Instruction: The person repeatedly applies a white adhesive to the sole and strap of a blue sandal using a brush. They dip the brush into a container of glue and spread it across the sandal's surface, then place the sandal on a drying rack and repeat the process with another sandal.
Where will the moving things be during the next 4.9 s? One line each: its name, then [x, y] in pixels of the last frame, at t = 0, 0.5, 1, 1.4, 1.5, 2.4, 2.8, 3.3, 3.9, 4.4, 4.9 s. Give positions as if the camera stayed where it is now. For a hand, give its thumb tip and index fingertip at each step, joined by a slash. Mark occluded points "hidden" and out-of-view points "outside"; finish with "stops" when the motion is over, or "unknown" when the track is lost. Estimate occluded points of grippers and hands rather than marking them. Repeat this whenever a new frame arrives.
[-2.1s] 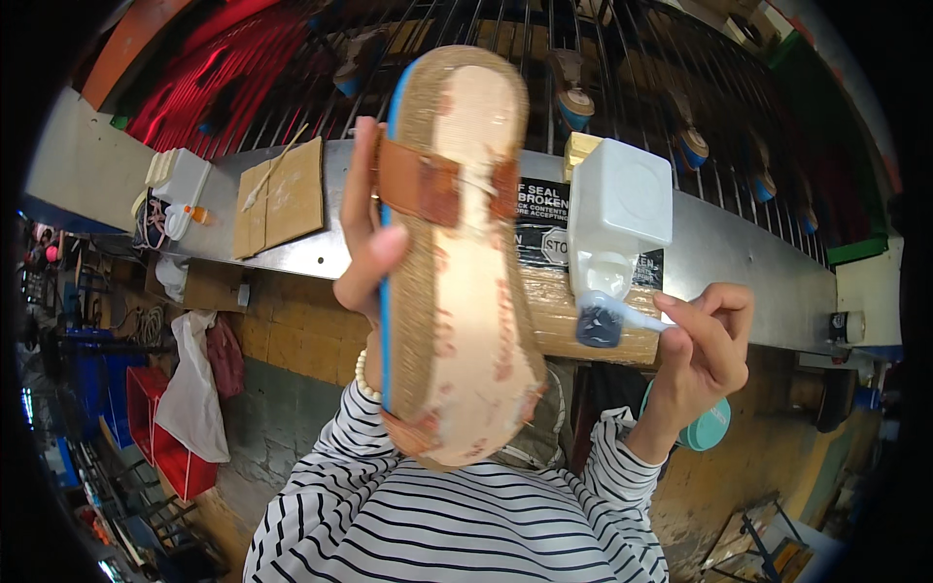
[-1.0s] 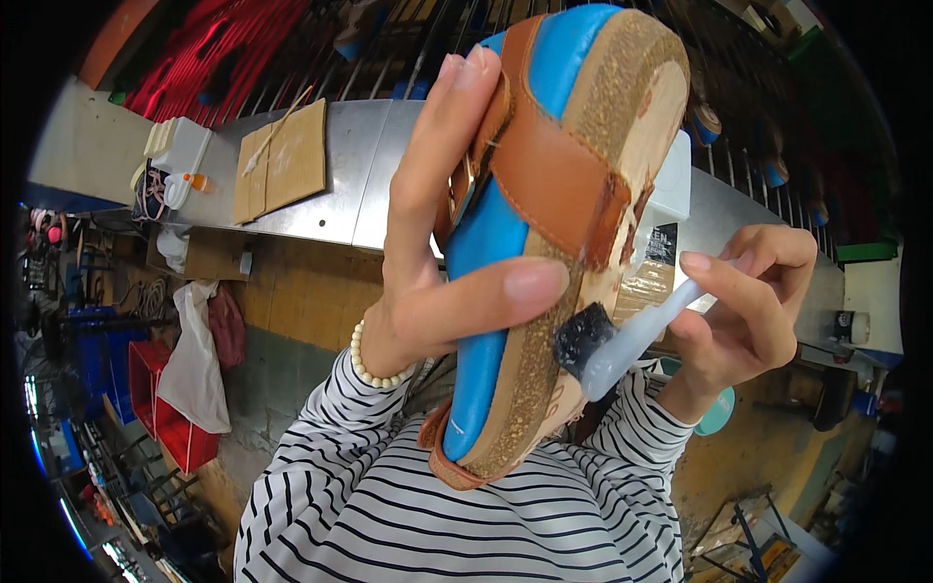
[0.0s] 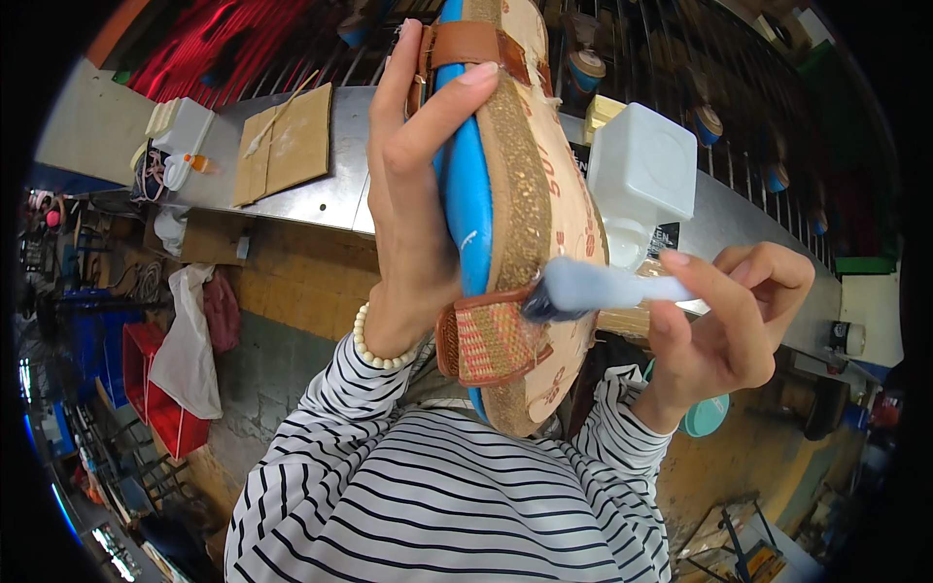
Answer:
pale blue glue brush: [620, 289] [669, 318] [650, 279] [595, 312] [596, 290] [621, 376] [627, 349] [604, 325] [771, 271] [752, 265] [750, 272]
cork sandal on blue last: [510, 211] [452, 243] [321, 193] [485, 171] [491, 175] [459, 196] [468, 211] [512, 215] [372, 80] [466, 16] outside
left hand: [556, 196]/[459, 77] [502, 178]/[404, 46] [313, 121]/[273, 60] [535, 193]/[411, 52] [544, 148]/[429, 24] [517, 191]/[410, 56] [527, 179]/[443, 67] [545, 178]/[492, 61] [361, 66]/[415, 45] [418, 36]/[429, 40] outside
right hand: [603, 312]/[675, 258] [645, 320]/[688, 284] [664, 292]/[678, 291] [592, 334]/[653, 274] [592, 320]/[663, 250] [600, 362]/[659, 301] [615, 355]/[667, 298] [618, 308]/[668, 258] [759, 283]/[752, 282] [750, 290]/[747, 292] [750, 295]/[746, 298]

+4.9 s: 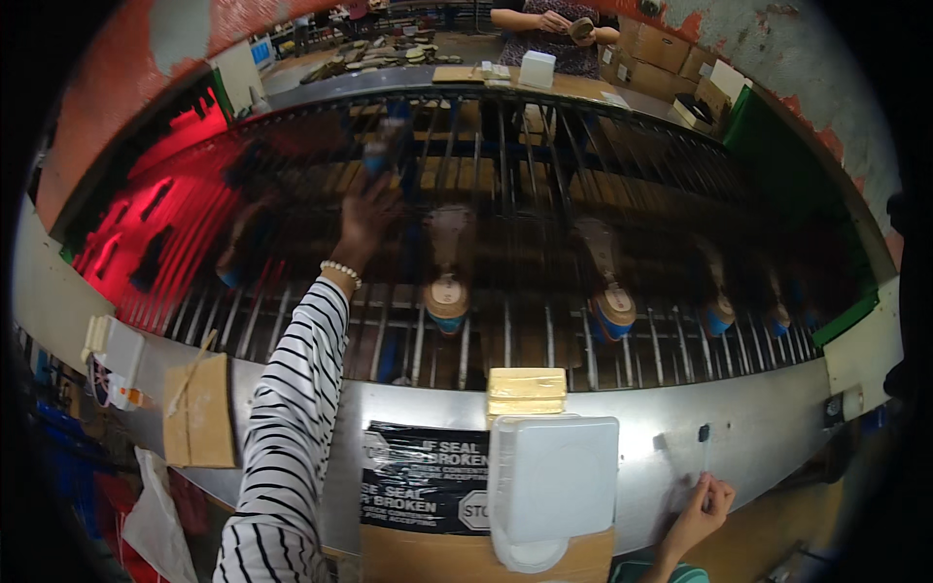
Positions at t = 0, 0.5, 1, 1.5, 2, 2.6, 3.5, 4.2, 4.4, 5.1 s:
pale blue glue brush: [704, 452] [703, 444] [712, 455] [585, 551] [584, 546] outside outside outside outside outside
cork wedge sandal on teal-blue last: [448, 274] [423, 298] [228, 544] outside outside outside outside outside outside outside
left hand: [382, 181]/[384, 165] [422, 265]/[430, 264] [152, 517]/[197, 436] unknown
right hand: [708, 478]/[703, 480] [707, 471]/[704, 473] [706, 478]/[707, 472] [591, 567]/[608, 557] [597, 556]/[618, 549] outside outside outside outside outside

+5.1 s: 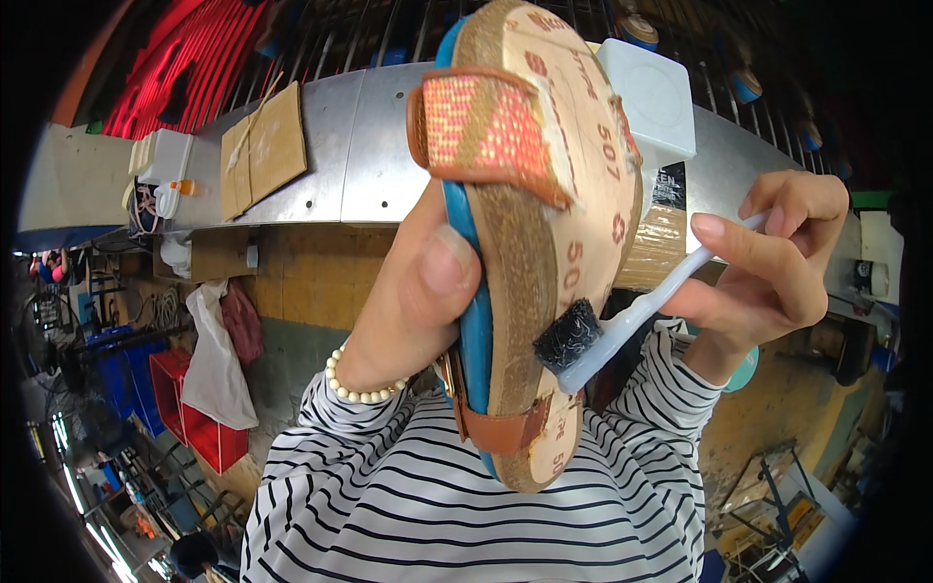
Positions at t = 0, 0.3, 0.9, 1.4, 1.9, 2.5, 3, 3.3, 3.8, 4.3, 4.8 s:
pale blue glue brush: [641, 310] [632, 335] [628, 316] [668, 224] [658, 283] [609, 346] [622, 349] [592, 320] [647, 363] [693, 232] [741, 242]
cork wedge sandal on teal-blue last: [528, 240] [518, 240] [495, 233] [343, 219] [352, 158] [352, 164] [385, 183] [407, 199] [480, 227] [166, 130] [493, 200]
left hand: [410, 238]/[516, 148] [350, 198]/[498, 106] [286, 158]/[416, 56] [193, 202]/[281, 89] [161, 211]/[218, 111] [164, 198]/[215, 111] [207, 147]/[267, 89] [239, 124]/[309, 62] [340, 116]/[356, 42] [90, 293]/[119, 69] [479, 142]/[396, 76]
right hand: [626, 331]/[698, 220] [624, 366]/[682, 251] [618, 343]/[679, 238] [683, 231]/[706, 226] [651, 292]/[689, 244] [596, 329]/[653, 255] [598, 328]/[642, 252] [603, 344]/[644, 265] [622, 348]/[655, 268] [702, 243]/[725, 236] [740, 249]/[756, 232]

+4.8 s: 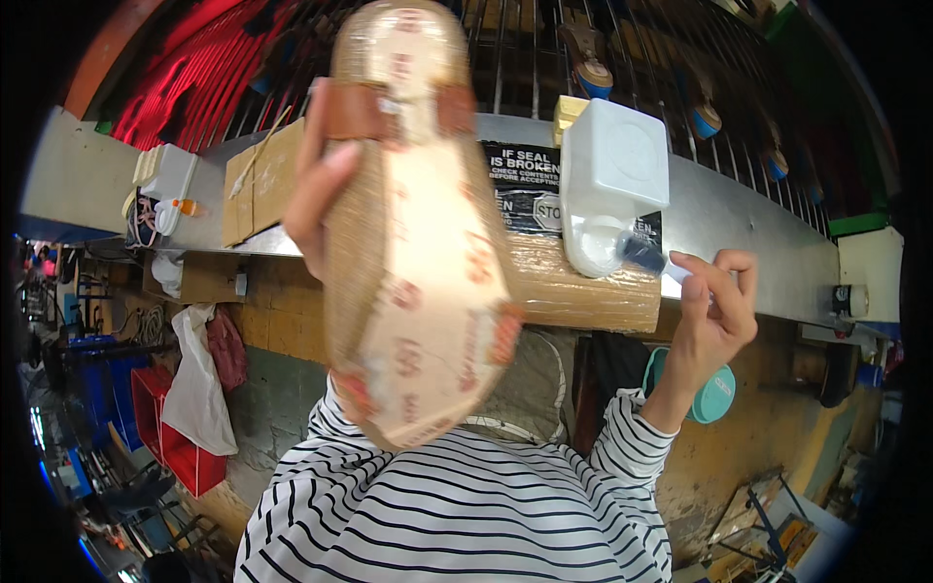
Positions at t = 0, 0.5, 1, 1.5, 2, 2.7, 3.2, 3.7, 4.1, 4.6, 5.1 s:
pale blue glue brush: [663, 264] [654, 205] [666, 235] [666, 247] [632, 347] [597, 330] [602, 395] [661, 267] [621, 321] [585, 339] [573, 365]
cork wedge sandal on teal-blue last: [415, 233] [507, 266] [527, 268] [540, 274] [519, 274] [489, 248] [500, 259] [238, 228] [440, 212] [431, 216] [439, 231]
left hand: [409, 192]/[351, 148] [504, 317]/[443, 135] [489, 294]/[430, 99] [492, 243]/[389, 55] [517, 199]/[451, 156] [533, 190]/[432, 118] [492, 166]/[405, 93] [272, 177]/[210, 135] [470, 194]/[299, 94] [439, 145]/[300, 89] [432, 146]/[354, 89]
right hand: [662, 270]/[678, 254] [666, 237]/[724, 191] [654, 280]/[703, 227] [669, 269]/[723, 218] [614, 348]/[681, 275] [600, 344]/[660, 279] [596, 374]/[656, 323] [665, 280]/[682, 276] [618, 329]/[650, 291] [572, 366]/[631, 300] [572, 359]/[624, 303]

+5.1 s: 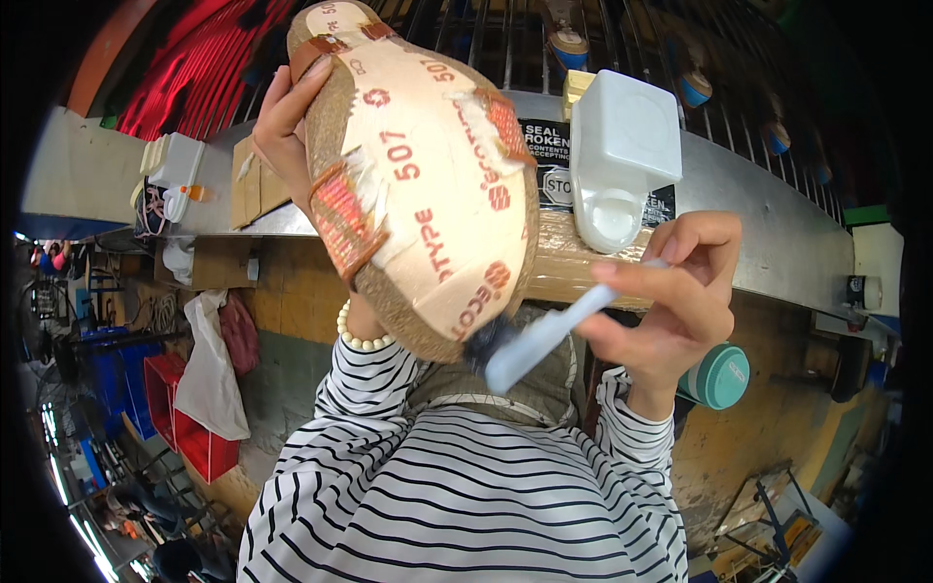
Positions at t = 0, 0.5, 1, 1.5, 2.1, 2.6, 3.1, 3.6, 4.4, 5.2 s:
pale blue glue brush: [557, 326] [600, 311] [603, 208] [755, 150] [752, 213] [743, 213] [746, 205] [667, 248] [681, 232] [690, 197]
cork wedge sandal on teal-blue last: [415, 189] [437, 205] [500, 214] [371, 145] [431, 20] stops
cork sandal on deep blue last: [567, 41] [567, 41] [567, 41] [567, 41] [567, 41] [561, 25] [434, 13] [334, 172] [434, 232] [585, 260]
left hand: [413, 113]/[337, 65] [416, 90]/[349, 53] [512, 160]/[468, 120] [317, 173]/[375, 112] [412, 26]/[440, 21] [563, 45]/[534, 25] [314, 46]/[383, 23] [288, 179]/[370, 125] [363, 215]/[429, 196] [551, 449]/[572, 216]
right hand: [558, 322]/[608, 261] [599, 297]/[648, 239] [620, 230]/[667, 182] [747, 177]/[754, 176] [747, 235]/[745, 237] [741, 233]/[740, 238] [746, 228]/[743, 233] [683, 269]/[691, 252] [703, 244]/[700, 245] [703, 226]/[739, 192]

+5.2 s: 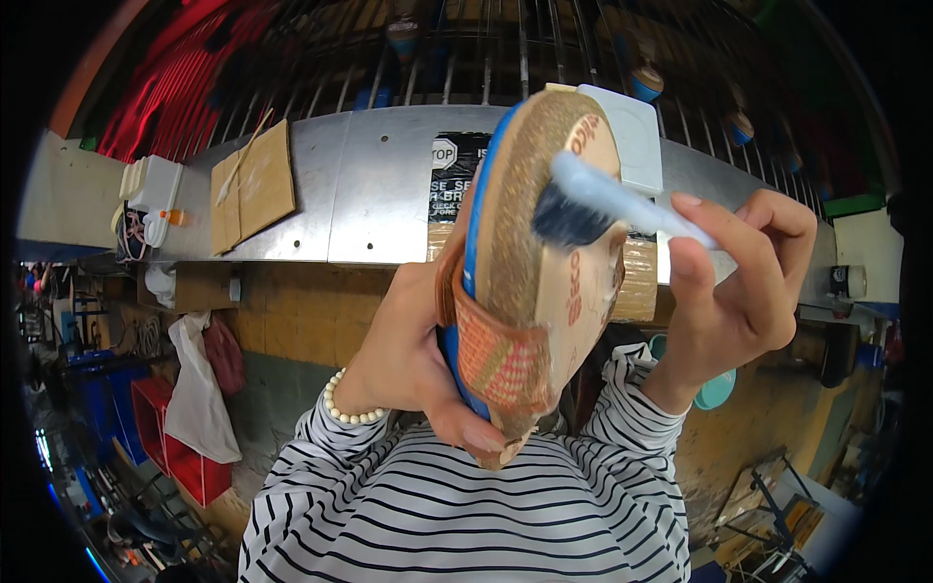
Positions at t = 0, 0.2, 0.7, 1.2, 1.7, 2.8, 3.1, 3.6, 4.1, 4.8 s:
pale blue glue brush: [634, 208] [675, 148] [636, 350] [614, 287] [638, 296] [631, 305] [608, 344] [608, 374] [611, 364] [609, 401]
cork sandal on deep blue last: [532, 277] [548, 288] [539, 283] [502, 281] [511, 298] [515, 297] [500, 301] [480, 327] [458, 329] [452, 296]
left hand: [500, 467]/[516, 234] [496, 493]/[526, 227] [484, 482]/[525, 222] [448, 397]/[492, 214] [492, 382]/[494, 216] [492, 376]/[495, 226] [454, 324]/[493, 191] [354, 308]/[454, 138] [270, 283]/[434, 115] [241, 236]/[409, 107]
right hand: [648, 239]/[691, 198] [684, 205]/[719, 184] [629, 356]/[674, 255] [624, 310]/[666, 231] [653, 312]/[712, 239] [626, 317]/[687, 226] [591, 346]/[646, 256] [596, 379]/[647, 290] [616, 363]/[675, 294] [612, 372]/[642, 316]

